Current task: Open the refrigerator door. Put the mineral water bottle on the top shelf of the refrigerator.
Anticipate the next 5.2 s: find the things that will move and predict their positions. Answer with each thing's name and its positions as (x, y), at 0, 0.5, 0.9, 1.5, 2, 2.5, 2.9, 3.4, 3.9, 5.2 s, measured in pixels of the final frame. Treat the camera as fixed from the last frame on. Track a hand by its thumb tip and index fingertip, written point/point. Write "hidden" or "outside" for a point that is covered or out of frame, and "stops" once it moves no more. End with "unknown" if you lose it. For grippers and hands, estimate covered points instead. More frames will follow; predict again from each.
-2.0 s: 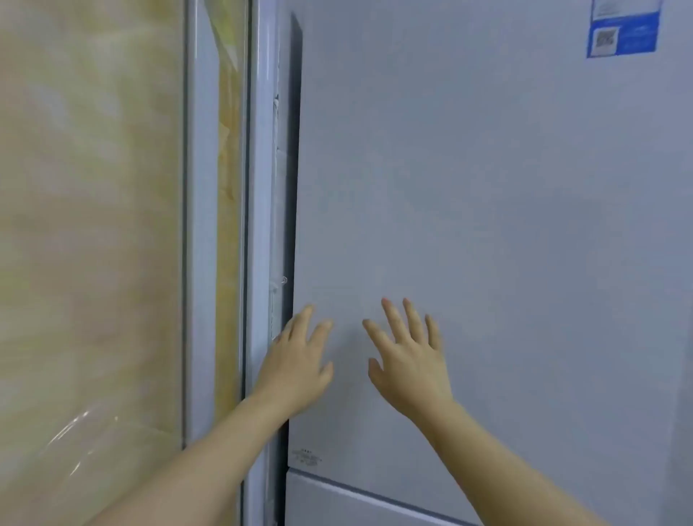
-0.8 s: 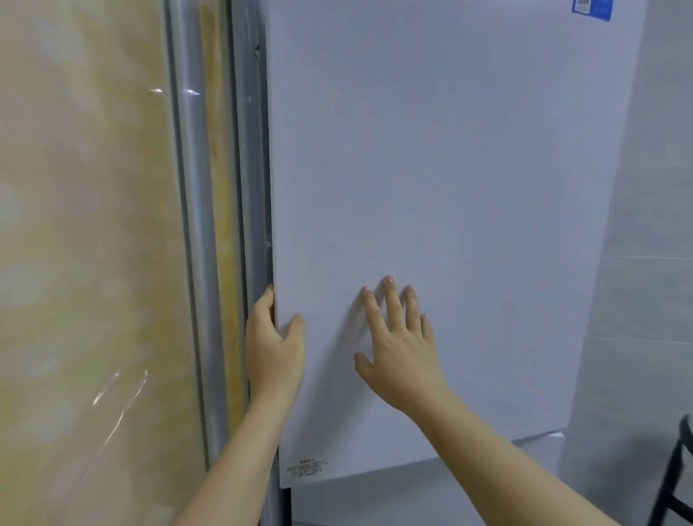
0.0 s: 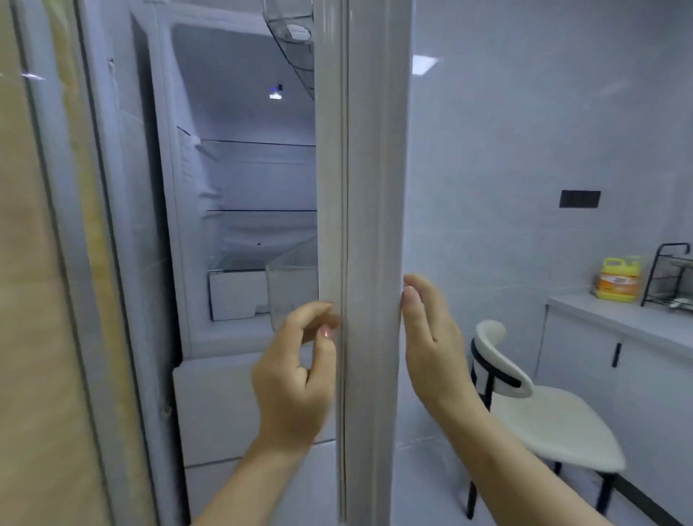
white upper refrigerator door: (357, 239) (484, 205) (485, 196) (473, 189) (470, 211) hidden hidden hidden hidden hidden
left hand: (322, 328)/(332, 302) (470, 265)/(458, 252) (484, 267)/(494, 248) (502, 298)/(516, 260) (610, 351)/(622, 321) unknown
right hand: (396, 283)/(392, 270) (577, 297)/(590, 256) (540, 277)/(534, 254) (556, 274)/(575, 256) (651, 370)/(685, 322) unknown

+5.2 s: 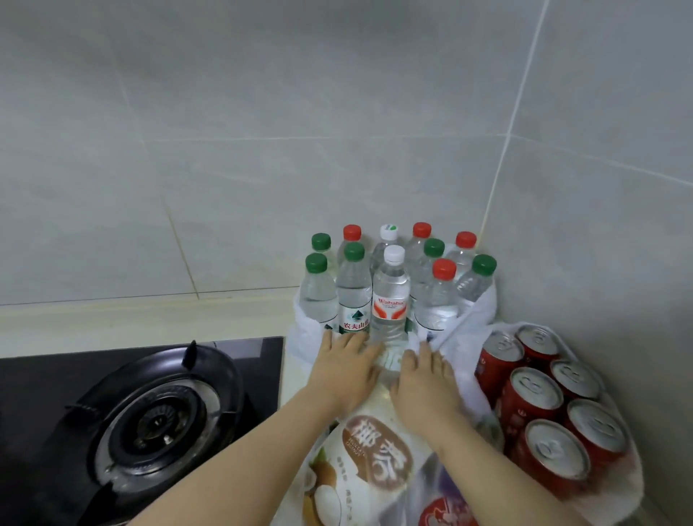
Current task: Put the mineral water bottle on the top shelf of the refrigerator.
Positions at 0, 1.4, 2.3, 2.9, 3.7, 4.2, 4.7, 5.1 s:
green-capped water bottle: (318, 300) (316, 302) (310, 315) (254, 308) hidden hidden hidden hidden
green-capped water bottle: (354, 293) (346, 298) (351, 318) (346, 299) outside hidden hidden hidden
left hand: (377, 361)/(383, 335) (329, 271)/(321, 247) (337, 308)/(326, 291) (282, 300)/(254, 282) unknown
right hand: (392, 371)/(410, 343) (351, 262)/(346, 234) (339, 309)/(345, 295) (336, 294)/(347, 273) outside unknown

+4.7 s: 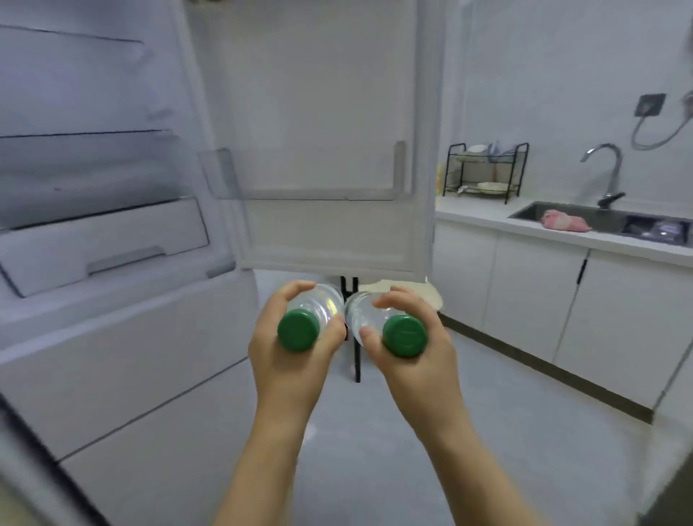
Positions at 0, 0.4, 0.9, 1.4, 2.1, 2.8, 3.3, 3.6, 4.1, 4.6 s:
green-capped water bottle: (314, 311) (134, 261) (61, 139) outside outside outside outside outside outside hidden
green-capped water bottle: (377, 319) (187, 249) (118, 128) (23, 53) outside outside outside outside outside outside
left hand: (346, 317)/(323, 289) (171, 264)/(137, 239) (100, 148)/(59, 122) (11, 73)/outside outside outside outside outside outside outside
right hand: (361, 332)/(371, 309) (182, 272)/(192, 249) (119, 155)/(122, 133) (23, 74)/(24, 52) outside outside outside outside outside outside

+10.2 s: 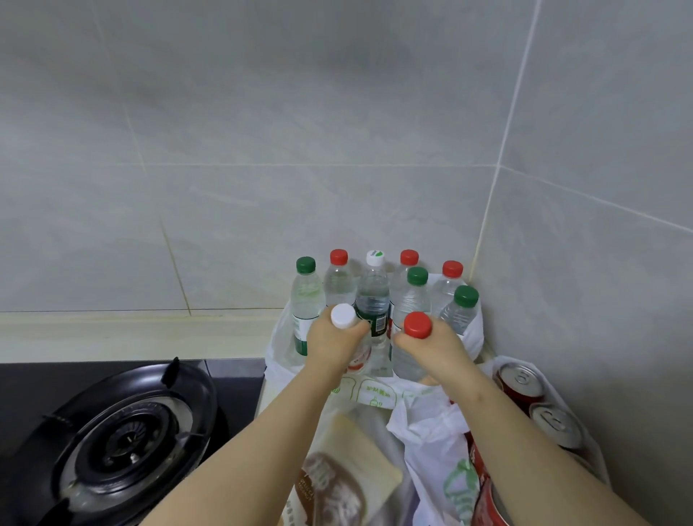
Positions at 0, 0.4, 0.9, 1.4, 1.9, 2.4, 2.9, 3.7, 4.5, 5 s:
white-capped water bottle with red label: (352, 342) (299, 317) (24, 415) hidden hidden hidden hidden hidden hidden hidden
red-capped water bottle: (413, 349) (392, 325) (193, 382) hidden hidden hidden hidden hidden hidden hidden
left hand: (366, 319)/(354, 313) (306, 288)/(289, 273) outside unknown
right hand: (395, 334)/(400, 336) (385, 298)/(389, 284) (217, 338)/(222, 315) unknown

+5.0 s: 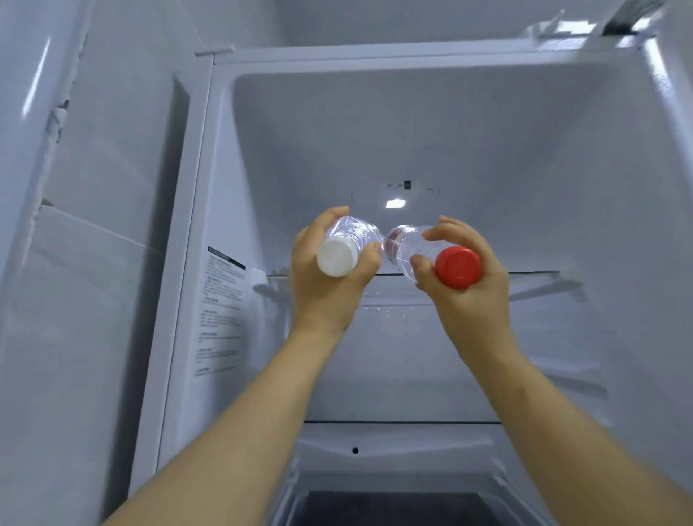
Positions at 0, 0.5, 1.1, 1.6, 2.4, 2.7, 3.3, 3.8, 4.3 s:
white-capped water bottle with red label: (352, 243) (367, 237) (377, 245) (376, 255) (370, 268) (372, 267) (373, 273) stops
red-capped water bottle: (423, 255) (424, 242) (419, 247) (418, 255) (407, 268) (410, 268) (407, 274) stops
left hand: (381, 245)/(357, 208) (395, 239)/(382, 207) (402, 254)/(383, 225) (394, 238)/(378, 229) (372, 257)/(376, 254) (371, 260)/(368, 254) (363, 235)/(368, 234) (395, 340)/(399, 321) outside
right hand: (410, 257)/(425, 235) (419, 233)/(428, 215) (405, 239)/(409, 229) (418, 224)/(406, 228) (390, 256)/(387, 261) (392, 262)/(388, 265) (407, 222)/(409, 224) (450, 335)/(446, 327) outside

